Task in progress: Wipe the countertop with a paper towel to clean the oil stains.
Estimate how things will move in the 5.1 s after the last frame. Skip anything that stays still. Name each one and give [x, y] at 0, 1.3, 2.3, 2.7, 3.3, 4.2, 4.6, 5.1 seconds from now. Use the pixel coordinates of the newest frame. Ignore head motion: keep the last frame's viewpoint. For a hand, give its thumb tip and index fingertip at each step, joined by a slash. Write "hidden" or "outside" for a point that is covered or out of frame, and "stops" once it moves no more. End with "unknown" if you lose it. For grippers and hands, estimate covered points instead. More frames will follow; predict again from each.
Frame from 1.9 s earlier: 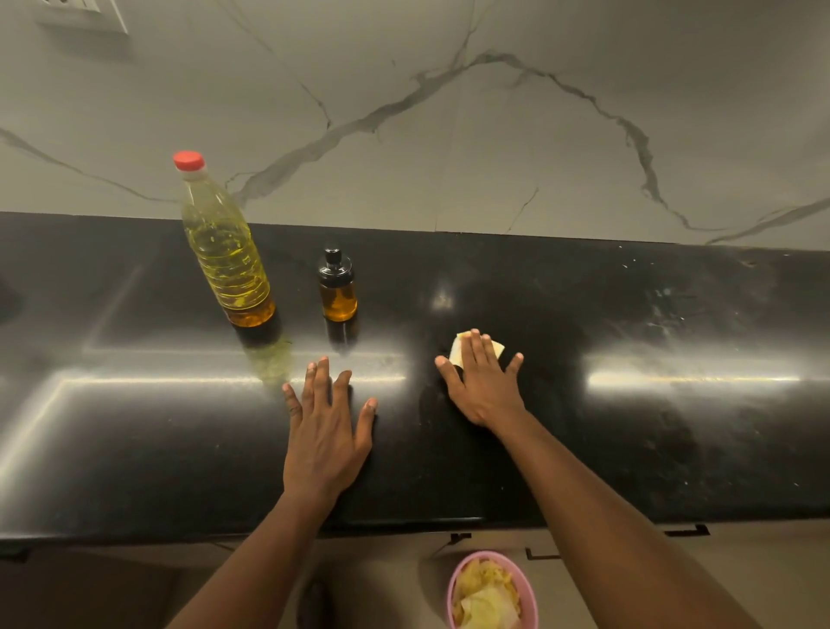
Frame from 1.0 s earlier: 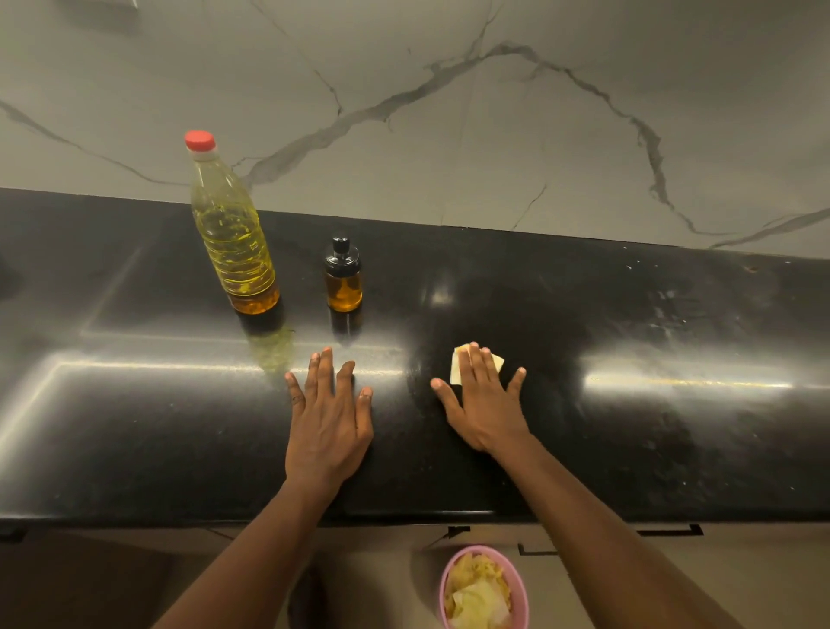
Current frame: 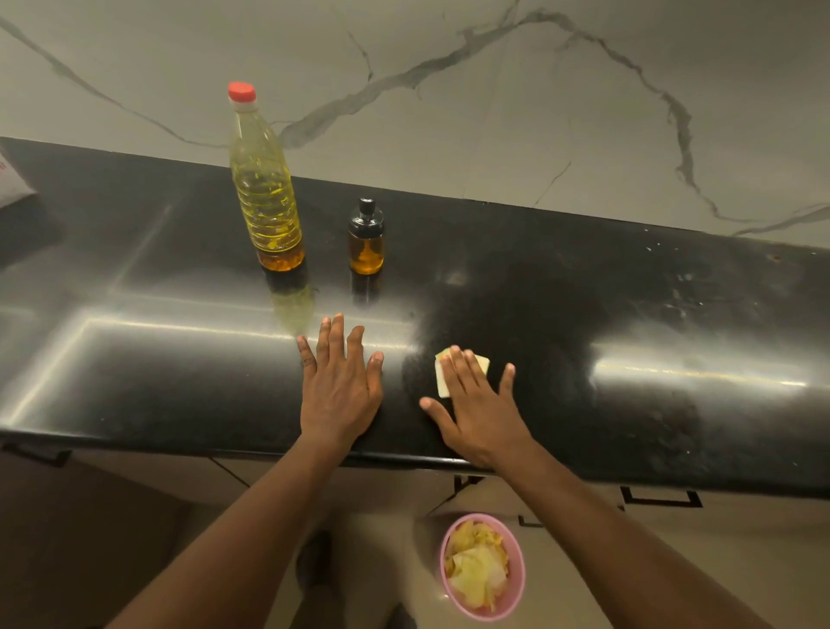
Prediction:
folded paper towel: [459, 372] [362, 442] [419, 355] [389, 362] [403, 330] [311, 355] [288, 313] [263, 335]
left hand: [375, 353]/[357, 326] [295, 373]/[287, 340] [321, 351]/[299, 305] [318, 337]/[294, 296] [321, 330]/[292, 290] [232, 321]/[212, 297] [230, 320]/[211, 295] [220, 314]/[206, 292]
right hand: [425, 396]/[444, 351] [328, 474]/[357, 418] [394, 369]/[415, 337] [360, 379]/[382, 341] [377, 340]/[396, 314] [283, 373]/[309, 334] [256, 339]/[282, 305] [236, 357]/[251, 323]

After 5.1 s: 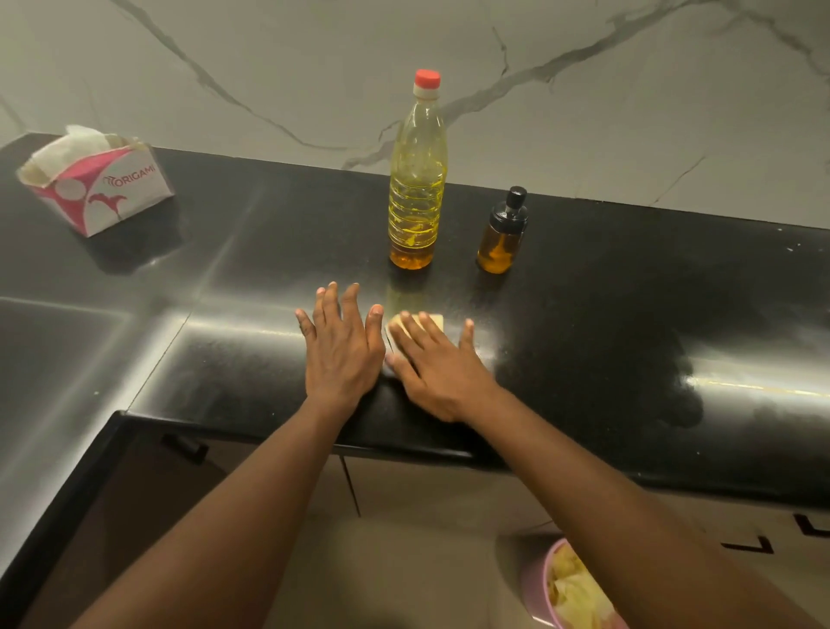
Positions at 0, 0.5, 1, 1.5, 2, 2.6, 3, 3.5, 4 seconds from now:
folded paper towel: [414, 333] [440, 390] [448, 428] [438, 434] [412, 430] [401, 398] [370, 425] [331, 423] [328, 391]
left hand: [374, 311]/[352, 289] [381, 335]/[358, 308] [391, 337]/[360, 306] [331, 344]/[295, 311] [318, 344]/[278, 311] [313, 342]/[272, 309] [308, 342]/[270, 309] [238, 342]/[206, 307] [236, 348]/[209, 310]
right hand: [393, 355]/[396, 321] [429, 426]/[427, 376] [425, 472]/[430, 408] [412, 477]/[425, 406] [383, 481]/[399, 406] [369, 442]/[388, 376] [350, 472]/[359, 402] [309, 449]/[324, 389] [293, 429]/[324, 369]

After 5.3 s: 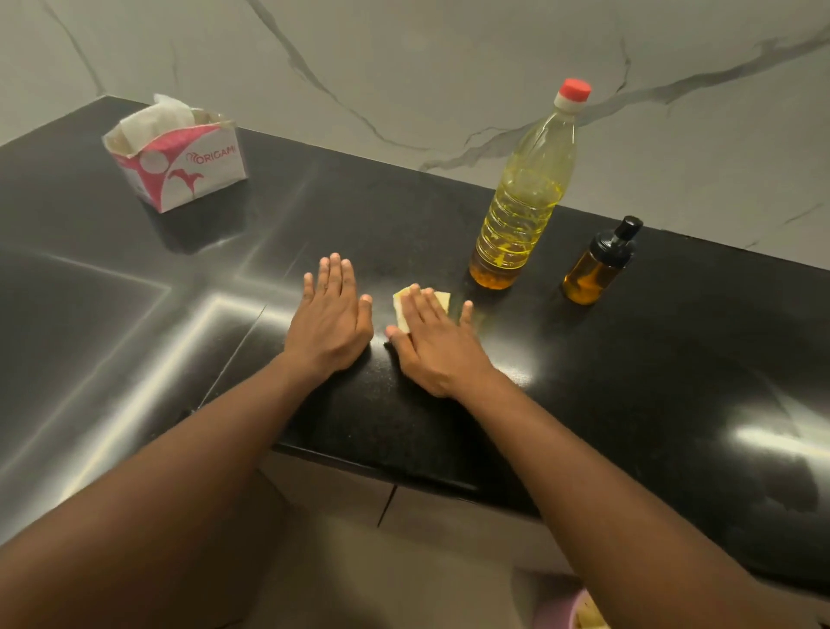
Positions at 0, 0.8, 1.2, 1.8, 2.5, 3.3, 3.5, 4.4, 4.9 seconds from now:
folded paper towel: [420, 307] [445, 284] [512, 306] [481, 324] [396, 362] [516, 473] [624, 481] outside outside
left hand: [362, 296]/[342, 261] [363, 298]/[346, 263] [364, 299]/[347, 263] [363, 300]/[347, 265] [348, 323]/[333, 283] [479, 415]/[470, 357] [540, 451]/[531, 387] [759, 519]/[726, 451] [780, 498]/[740, 432]
right hand: [396, 335]/[410, 298] [418, 295]/[435, 269] [485, 311]/[505, 286] [442, 335]/[469, 306] [393, 387]/[385, 340] [478, 507]/[491, 439] [588, 494]/[606, 443] [818, 551]/[811, 500] outside/[822, 459]

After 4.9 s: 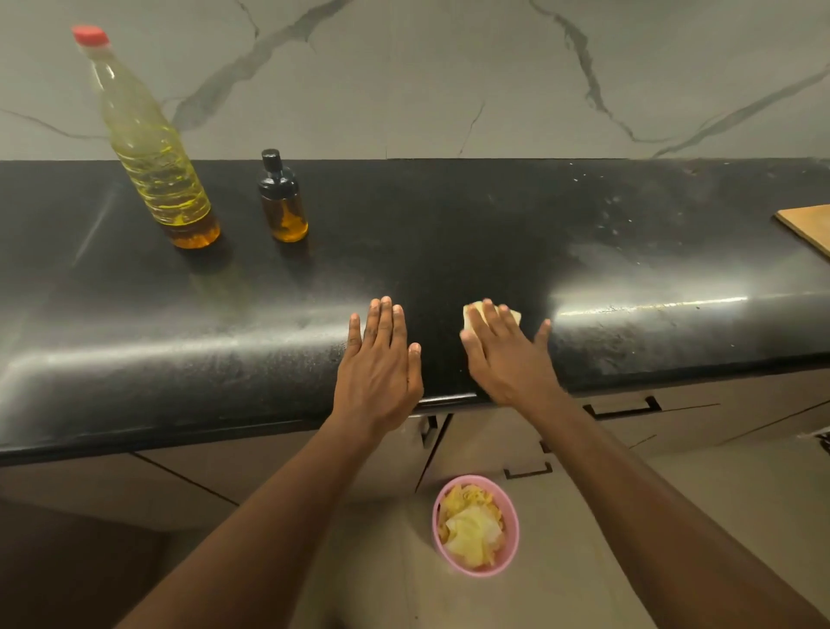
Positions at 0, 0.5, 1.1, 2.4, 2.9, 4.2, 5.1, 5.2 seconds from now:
folded paper towel: [490, 320] [469, 268] [387, 226] [258, 385] [265, 406] [340, 398] [328, 419] [327, 408]
left hand: [411, 343]/[393, 304] [387, 289]/[370, 256] [310, 267]/[291, 236] [133, 373]/[97, 343] [132, 384]/[106, 341] [176, 385]/[153, 338] [269, 386]/[261, 343] [261, 391]/[272, 361]
right hand: [472, 331]/[476, 305] [442, 274]/[452, 255] [358, 235]/[371, 219] [242, 419]/[240, 368] [240, 446]/[266, 378] [298, 453]/[333, 375] [336, 433]/[322, 388] [324, 415]/[313, 394]

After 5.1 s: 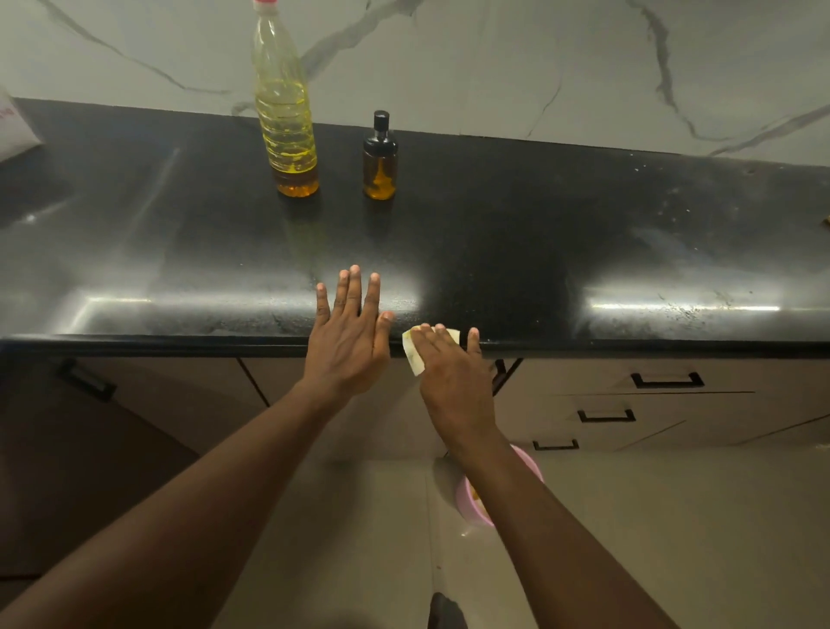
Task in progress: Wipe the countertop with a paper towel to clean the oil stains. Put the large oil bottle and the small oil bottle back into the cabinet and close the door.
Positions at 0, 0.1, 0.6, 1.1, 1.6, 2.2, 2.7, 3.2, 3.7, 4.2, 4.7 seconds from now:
folded paper towel: [427, 346] [434, 332] [477, 329] [602, 418] [545, 490] [500, 493] hidden hidden hidden hidden hidden
left hand: [384, 311]/[373, 277] [382, 312]/[383, 291] [468, 312]/[460, 325] [587, 409]/[591, 415] [529, 485]/[527, 477] [490, 491]/[490, 487] [520, 475]/[512, 448] [598, 420]/[582, 369] outside unknown
right hand: [433, 358]/[423, 319] [433, 337]/[422, 320] [482, 319]/[483, 313] [610, 422]/[609, 418] [558, 497]/[561, 496] [513, 500]/[513, 492] [523, 479]/[530, 455] [607, 426]/[613, 376] outside unknown

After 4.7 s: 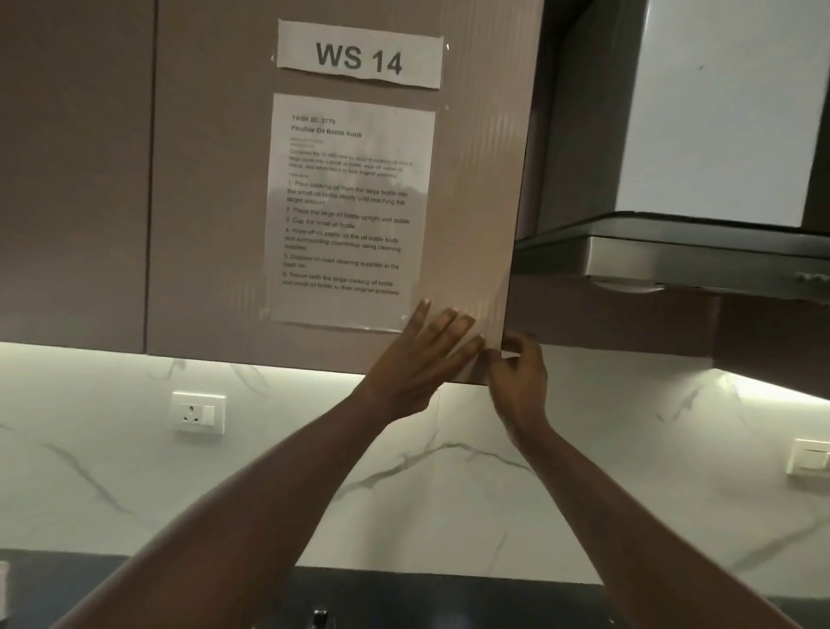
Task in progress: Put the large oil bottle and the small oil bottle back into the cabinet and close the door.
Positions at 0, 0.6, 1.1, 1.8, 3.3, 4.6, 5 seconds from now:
large oil bottle with red cap: outside outside outside outside outside [242, 539] [242, 439]
small oil bottle with black cap: [319, 620] [319, 620] [319, 620] [319, 620] [319, 620] [335, 582] [358, 408]
brown cabinet door with WS 14 label: [340, 182] [324, 122] outside outside [18, 294] stops
left hand: [421, 383]/[467, 334] [409, 431]/[475, 378] outside unknown
right hand: [490, 347]/[498, 336] [482, 388]/[514, 370] outside unknown

